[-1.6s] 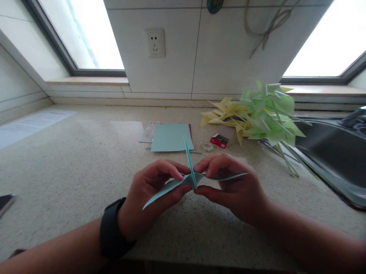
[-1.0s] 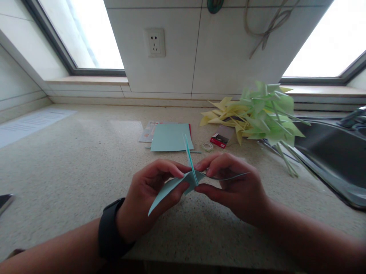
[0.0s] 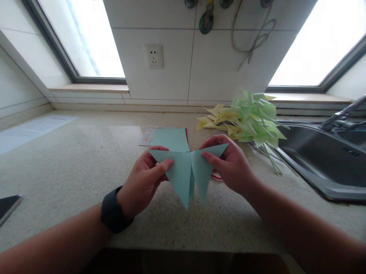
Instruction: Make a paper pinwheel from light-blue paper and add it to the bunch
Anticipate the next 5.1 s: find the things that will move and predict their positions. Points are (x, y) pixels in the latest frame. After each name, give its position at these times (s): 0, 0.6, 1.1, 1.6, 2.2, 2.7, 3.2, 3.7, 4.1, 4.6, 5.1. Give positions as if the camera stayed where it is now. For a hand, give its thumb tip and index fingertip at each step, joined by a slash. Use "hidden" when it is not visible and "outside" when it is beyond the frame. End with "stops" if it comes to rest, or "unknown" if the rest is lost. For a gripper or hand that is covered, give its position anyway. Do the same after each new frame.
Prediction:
creased light-blue paper square: (190, 169) (183, 167) (186, 156) (187, 163) (185, 159) (187, 168) (186, 175) (186, 174) (188, 173) (191, 186) (193, 194)
red-handled scissors: (215, 176) (215, 176) (215, 176) (215, 176) (215, 176) (215, 176) (215, 176) (215, 176) (213, 168) (231, 183) (250, 188)
left hand: (174, 159)/(166, 152) (171, 158)/(165, 150) (175, 168)/(162, 137) (170, 162)/(173, 158) (166, 168)/(183, 164) (171, 172)/(185, 179) (176, 179)/(183, 174) (181, 187)/(184, 164) (179, 187)/(185, 166) (175, 193)/(195, 183) (169, 189)/(192, 181)
right hand: (202, 153)/(206, 146) (202, 167)/(194, 163) (203, 161)/(201, 161) (204, 162)/(202, 162) (203, 166)/(194, 168) (199, 175)/(188, 175) (195, 192)/(187, 172) (199, 180)/(188, 161) (207, 171)/(197, 151) (232, 184)/(225, 171) (257, 188)/(251, 182)

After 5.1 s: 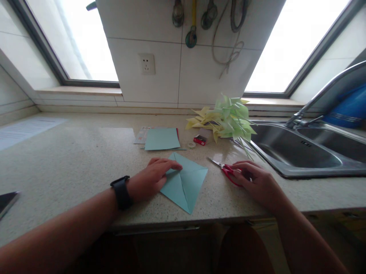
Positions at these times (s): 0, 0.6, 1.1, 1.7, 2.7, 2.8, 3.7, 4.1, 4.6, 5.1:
creased light-blue paper square: (183, 180) (180, 178) (179, 175) (187, 172) (177, 183) (177, 183) (183, 183) (176, 185) (173, 186) (172, 181)
left hand: (163, 177)/(182, 169) (164, 159)/(161, 161) (166, 169)/(161, 169) (172, 167)/(169, 163) (174, 160)/(177, 166) (175, 166)/(178, 165) (175, 172)/(172, 176) (180, 181)/(181, 185) (181, 180)/(180, 184) (180, 175)/(176, 183)
right hand: (233, 171)/(229, 168) (230, 173)/(227, 169) (229, 172)/(227, 169) (239, 170)/(233, 165) (191, 186)/(183, 172) (187, 188)/(181, 173) (193, 177)/(194, 179) (191, 174)/(194, 183) (207, 166)/(206, 168) (234, 177)/(234, 179)

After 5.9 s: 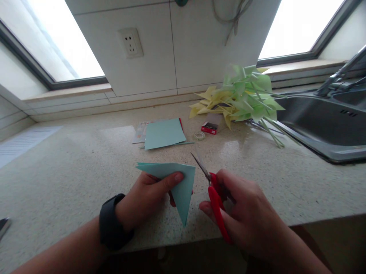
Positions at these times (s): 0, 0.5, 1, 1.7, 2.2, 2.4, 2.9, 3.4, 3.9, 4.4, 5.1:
creased light-blue paper square: (176, 183) (175, 186) (175, 187) (173, 189) (175, 190) (175, 190) (176, 187) (175, 182) (177, 170) (177, 160) (167, 155)
red-handled scissors: (214, 189) (210, 194) (210, 195) (208, 194) (208, 194) (208, 193) (219, 184) (226, 155) (225, 146) (225, 147) (215, 140)
left hand: (182, 176)/(184, 184) (183, 178)/(183, 186) (181, 179)/(179, 188) (182, 180)/(182, 179) (183, 180)/(182, 184) (183, 180)/(180, 186) (182, 178)/(177, 185) (180, 174)/(177, 182) (180, 173)/(184, 172) (182, 167)/(187, 165) (180, 162)/(187, 164)
right hand: (199, 200)/(220, 204) (200, 203)/(223, 209) (202, 203)/(223, 210) (200, 205)/(222, 209) (199, 201)/(221, 209) (200, 200)/(221, 208) (205, 189)/(223, 200) (227, 161)/(233, 163) (227, 149)/(237, 154) (231, 148)/(241, 154) (179, 170)/(178, 159)

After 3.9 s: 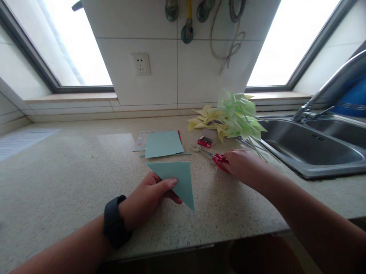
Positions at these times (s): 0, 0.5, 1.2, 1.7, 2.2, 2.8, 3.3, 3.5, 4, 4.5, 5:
creased light-blue paper square: (177, 178) (177, 169) (168, 164) (174, 162) (177, 163) (175, 160) (174, 158) (171, 160) (172, 157) (173, 161) (178, 178)
red-handled scissors: (218, 159) (219, 160) (211, 154) stops
left hand: (180, 180)/(183, 180) (181, 175)/(185, 174) (180, 170)/(185, 173) (181, 171)/(184, 170) (180, 173)/(181, 167) (174, 167)/(178, 165) (177, 170)/(176, 170) (177, 171)/(174, 170) (163, 155)/(170, 164) (159, 152)/(162, 156) (167, 172)/(165, 154)
right hand: (220, 161)/(229, 166) (223, 161)/(232, 167) (178, 178)/(178, 168) (183, 169)/(182, 173) (181, 173)/(190, 175) (188, 157)/(196, 158) (190, 160)/(186, 148) (192, 160)/(184, 149) (199, 151)/(191, 141) (198, 165)/(190, 169) (198, 192)/(187, 189)

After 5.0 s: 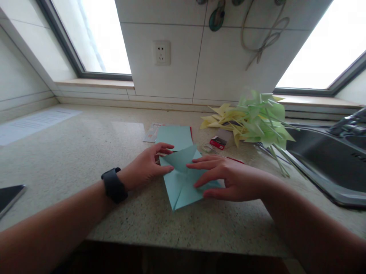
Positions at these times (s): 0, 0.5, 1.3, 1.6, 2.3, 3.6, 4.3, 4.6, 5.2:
creased light-blue paper square: (186, 177) (189, 179) (193, 183) (200, 196) (194, 212) (201, 192) (198, 191) (198, 194) (195, 193)
red-handled scissors: (228, 158) (228, 158) (228, 158) (232, 168) (258, 193) (239, 243) (229, 232) (231, 235) (226, 233)
thin light-blue straw: (178, 149) (178, 149) (186, 154) (194, 162) stops
left hand: (175, 168)/(175, 149) (184, 188)/(187, 174) (196, 238)/(188, 204) (200, 273)/(190, 220) (182, 248)/(190, 238) (190, 230)/(197, 207) (190, 228)/(180, 205) (195, 224)/(190, 234) (196, 231)/(190, 238)
right hand: (205, 196)/(194, 190) (205, 204)/(188, 187) (210, 155)/(209, 158) (232, 172)/(228, 166) (253, 196)/(265, 203) (198, 250)/(207, 226) (193, 226)/(205, 217) (195, 231)/(207, 218) (195, 232)/(203, 219)

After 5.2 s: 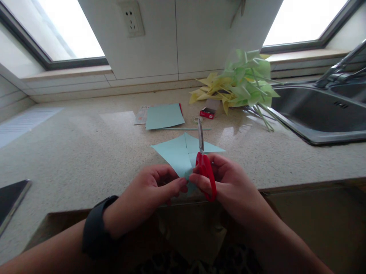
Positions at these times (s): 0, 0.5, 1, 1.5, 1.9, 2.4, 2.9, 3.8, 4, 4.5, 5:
red-handled scissors: (204, 163) (202, 162) (220, 173) (220, 215) (219, 218) (217, 218) (217, 218) (216, 217) stops
right hand: (186, 179)/(194, 171) (185, 180)/(195, 172) (204, 188)/(207, 187) (219, 232)/(223, 232) (215, 238)/(226, 237) (213, 231)/(224, 235) (209, 230)/(226, 236) (209, 231)/(225, 237) (208, 230)/(225, 236) stops

